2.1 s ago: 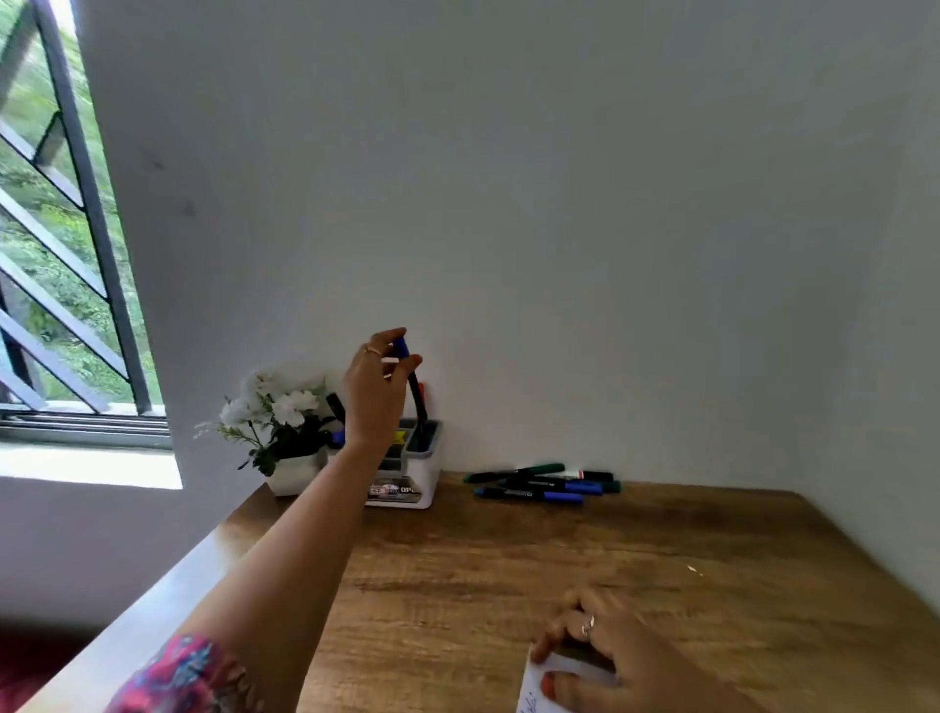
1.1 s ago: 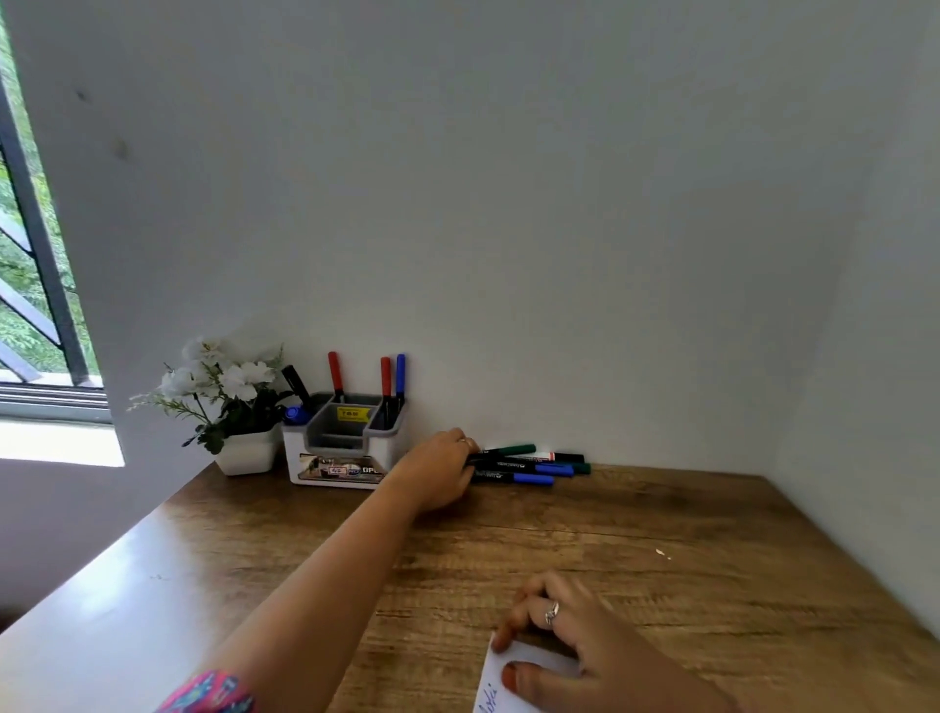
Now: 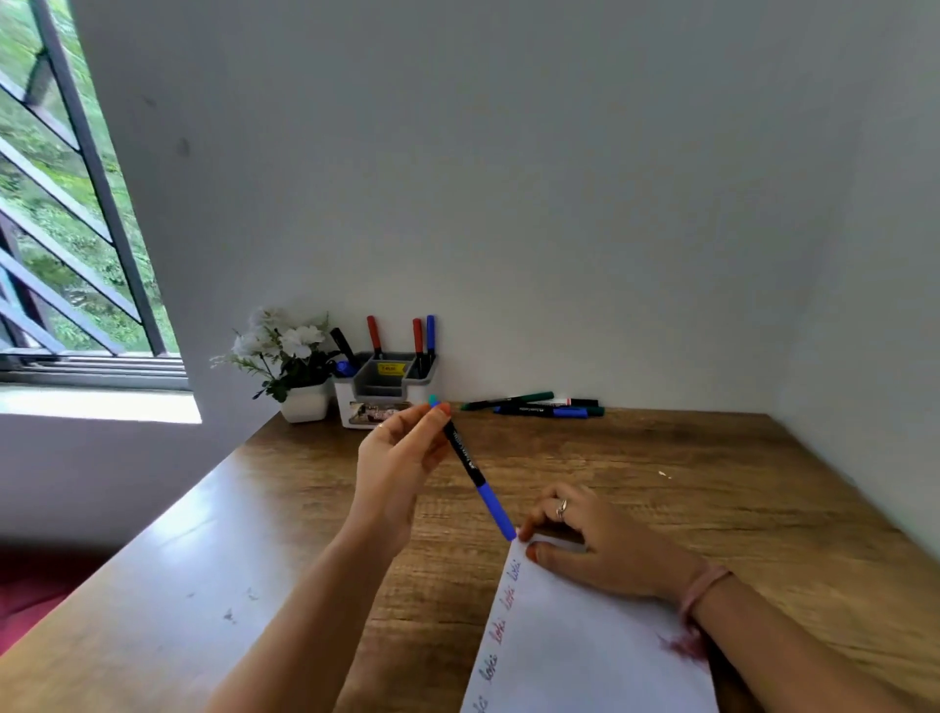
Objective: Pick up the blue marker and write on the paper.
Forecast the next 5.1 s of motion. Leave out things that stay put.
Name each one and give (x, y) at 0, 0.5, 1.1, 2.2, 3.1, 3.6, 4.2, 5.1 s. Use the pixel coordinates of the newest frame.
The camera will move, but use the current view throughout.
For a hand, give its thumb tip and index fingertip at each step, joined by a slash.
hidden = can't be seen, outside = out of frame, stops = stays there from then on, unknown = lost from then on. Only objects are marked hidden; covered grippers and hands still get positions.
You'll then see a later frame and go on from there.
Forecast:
black marker with blue cap: (473, 468) (496, 509) (518, 481) (516, 685) (514, 693) (511, 688) (518, 684) (492, 576)
left hand: (445, 411)/(449, 409) (495, 425)/(500, 423) (547, 467)/(549, 497) (479, 684)/(515, 532) (477, 688)/(512, 535) (478, 685)/(512, 534) (478, 685)/(514, 534) (473, 532)/(488, 534)
right hand: (525, 541)/(515, 533) (495, 501)/(487, 507) (529, 467)/(512, 470) outside outside outside outside (514, 552)/(495, 563)

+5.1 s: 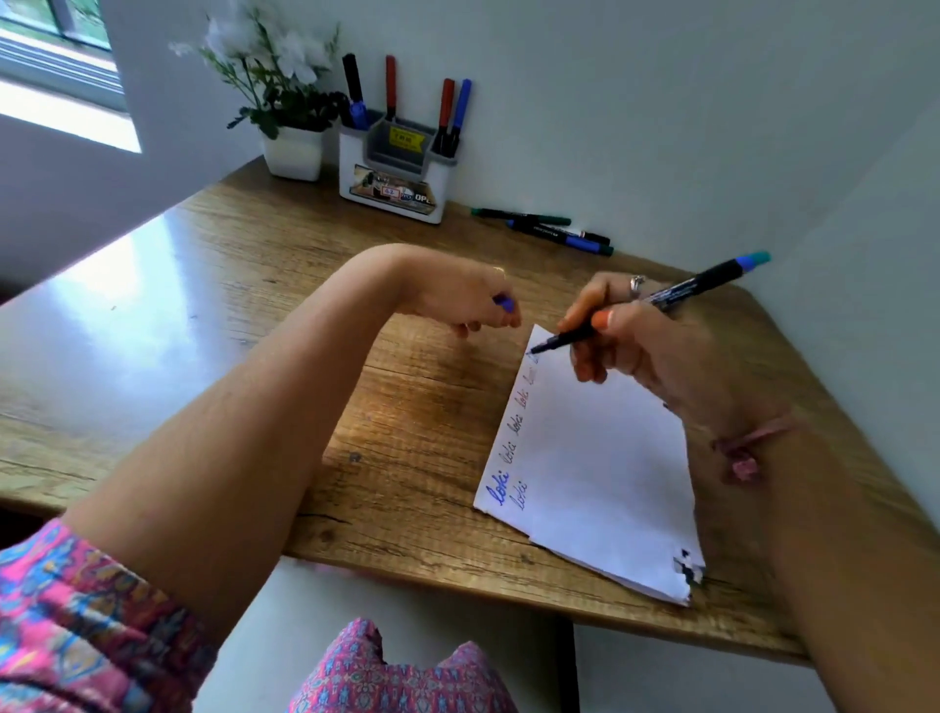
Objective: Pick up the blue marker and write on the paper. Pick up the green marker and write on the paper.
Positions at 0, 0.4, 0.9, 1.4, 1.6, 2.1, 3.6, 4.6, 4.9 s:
black marker with blue cap: (651, 303) (614, 279) (616, 277) (581, 289) (585, 286) (587, 288) (445, 103) (450, 116) (450, 116)
left hand: (509, 315)/(516, 322) (513, 296)/(523, 277) (517, 287)/(527, 274) (526, 286)/(550, 284) (526, 276)/(543, 291) (531, 270)/(534, 289) (463, 77)/(446, 57) (497, 215)/(501, 200) (493, 204)/(499, 196)
right hand: (587, 322)/(568, 328) (573, 271)/(574, 271) (580, 267)/(579, 270) (544, 293)/(546, 268) (549, 292)/(549, 261) (550, 291)/(549, 259) (521, 334)/(530, 331) (522, 327)/(528, 325) (523, 330)/(535, 329)

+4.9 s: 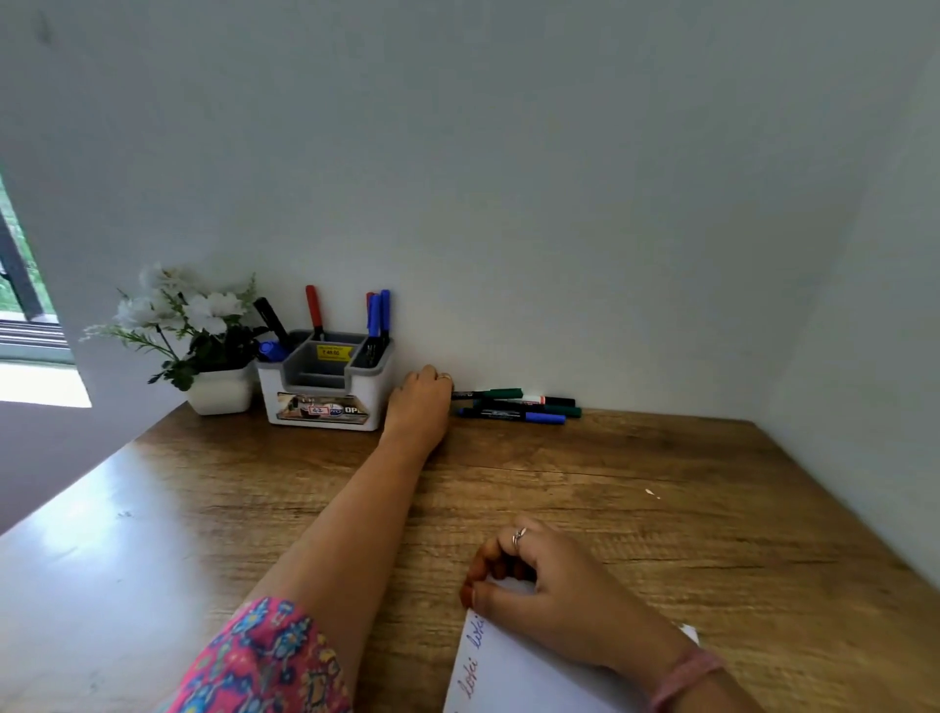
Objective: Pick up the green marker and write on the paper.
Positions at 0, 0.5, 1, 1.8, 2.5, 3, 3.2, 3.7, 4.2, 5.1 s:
black marker with green cap: (473, 394) (489, 381) (423, 459) (478, 511) (502, 510) (552, 620) outside outside outside outside
left hand: (437, 393)/(444, 382) (464, 403)/(469, 389) (389, 463)/(392, 453) (470, 537)/(479, 555) (473, 554)/(468, 551) outside/(471, 625) outside/(488, 608) outside/(485, 609) outside/(485, 610) outside/(484, 606)
right hand: (457, 591)/(474, 584) (459, 593)/(471, 590) (473, 543)/(491, 511) (464, 512)/(445, 522) (487, 491)/(463, 506) (488, 628)/(450, 640) outside outside outside outside

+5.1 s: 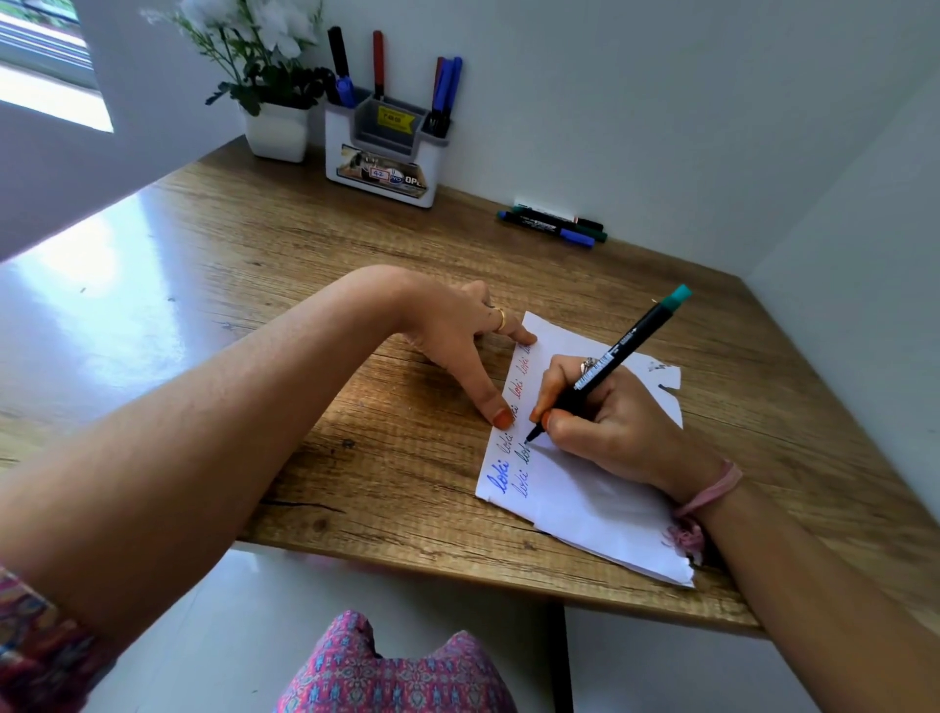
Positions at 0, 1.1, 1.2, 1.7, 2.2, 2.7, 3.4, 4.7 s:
black marker with green cap: (608, 363) (629, 350) (651, 335) (608, 269) (605, 262) (564, 271) (562, 278) (430, 11)
left hand: (511, 417)/(538, 328) (508, 417)/(535, 309) (517, 391)/(526, 293) (493, 268)/(497, 256) (492, 271)/(503, 257) (510, 273)/(537, 261) (508, 272)/(540, 249) outside
right hand: (541, 427)/(537, 420) (559, 401)/(554, 400) (577, 374)/(574, 373) (561, 257)/(564, 253) (563, 258)/(563, 256) (583, 247)/(531, 248) (567, 257)/(555, 251) (505, 323)/(515, 316)

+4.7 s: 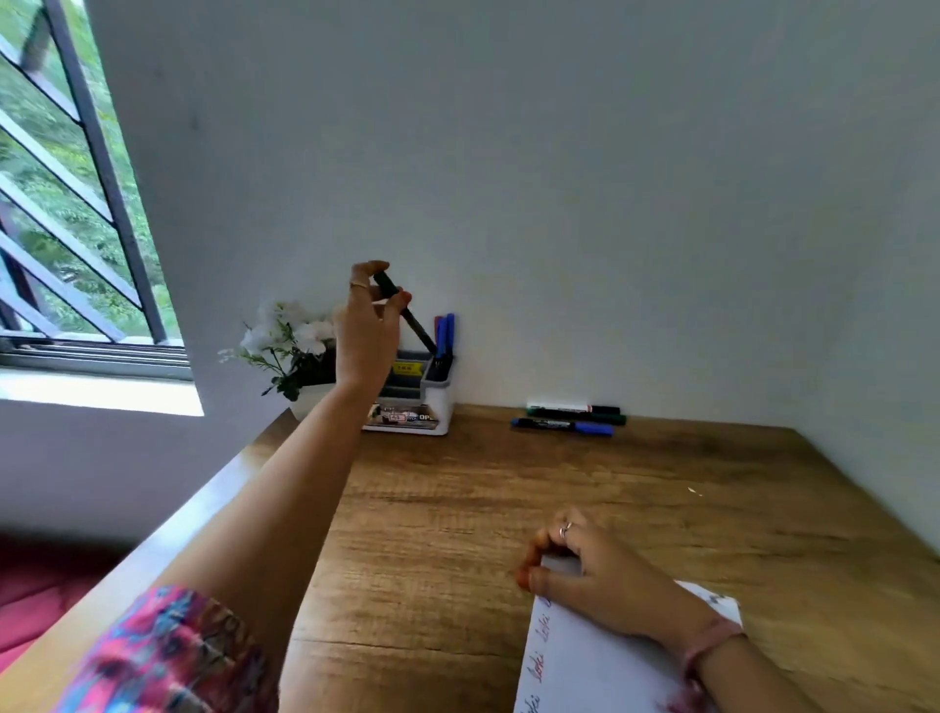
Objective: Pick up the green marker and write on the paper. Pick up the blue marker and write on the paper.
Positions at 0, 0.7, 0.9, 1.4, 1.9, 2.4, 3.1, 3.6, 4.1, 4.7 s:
black marker with green cap: (408, 315) (431, 345) stops
black marker with blue cap: (562, 426) (562, 426) (562, 426) (560, 427) (471, 450) (529, 519) (579, 470) (609, 480) (629, 609) (614, 617)
left hand: (400, 290)/(385, 265) (433, 331)/(413, 292) (485, 334)/(482, 308) (530, 427)/(531, 415) (456, 394)/(455, 390) (525, 437)/(528, 430) (575, 488)/(576, 530) (544, 650)/(544, 531) (538, 678)/(558, 564) (538, 667)/(557, 557)
right hand: (516, 574)/(525, 564) (510, 572)/(526, 570) (512, 570)/(529, 569) (513, 566)/(528, 563) (517, 560)/(527, 561) (518, 505)/(503, 523) (561, 476)/(541, 480) (569, 490)/(574, 484) (575, 679)/(554, 669) outside/(556, 707)

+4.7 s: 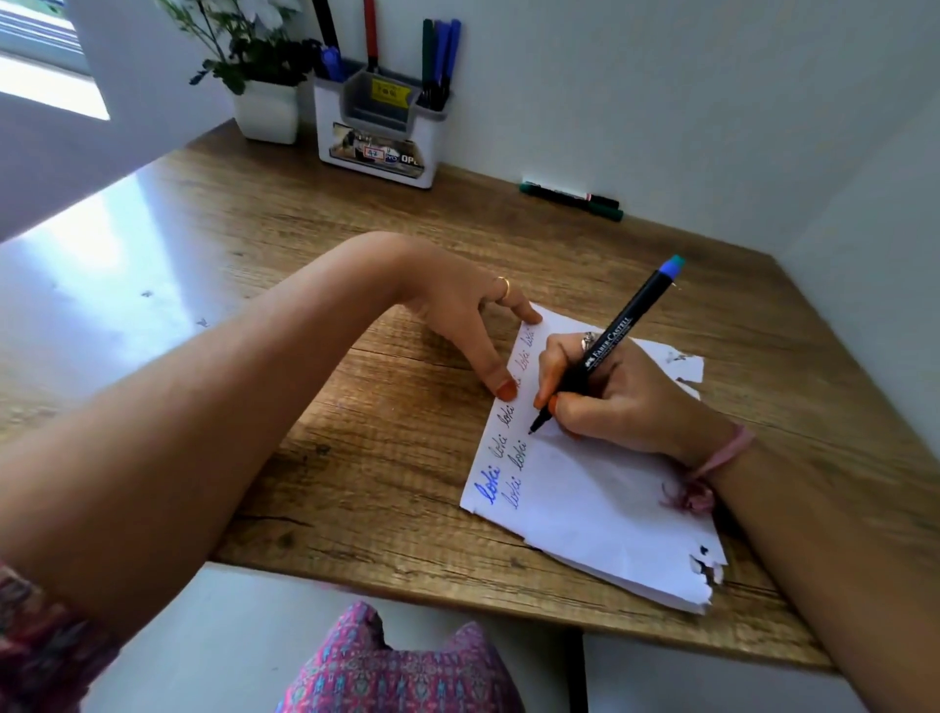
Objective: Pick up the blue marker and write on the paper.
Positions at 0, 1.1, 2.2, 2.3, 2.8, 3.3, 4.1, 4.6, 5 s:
black marker with blue cap: (607, 343) (608, 336) (614, 327) (637, 311) (656, 295) (612, 289) (616, 277) (421, 8) outside
left hand: (517, 383)/(543, 308) (515, 389)/(543, 311) (512, 384)/(539, 291) (522, 350)/(522, 288) (515, 295)/(510, 298) (527, 307)/(554, 290) (540, 282)/(558, 260) (376, 24)/outside outside
right hand: (544, 409)/(539, 402) (544, 397)/(538, 391) (543, 382)/(542, 378) (557, 361)/(558, 354) (603, 297)/(598, 282) (567, 310)/(571, 287) (574, 310)/(569, 274) (563, 337)/(541, 319) (557, 332)/(537, 317)

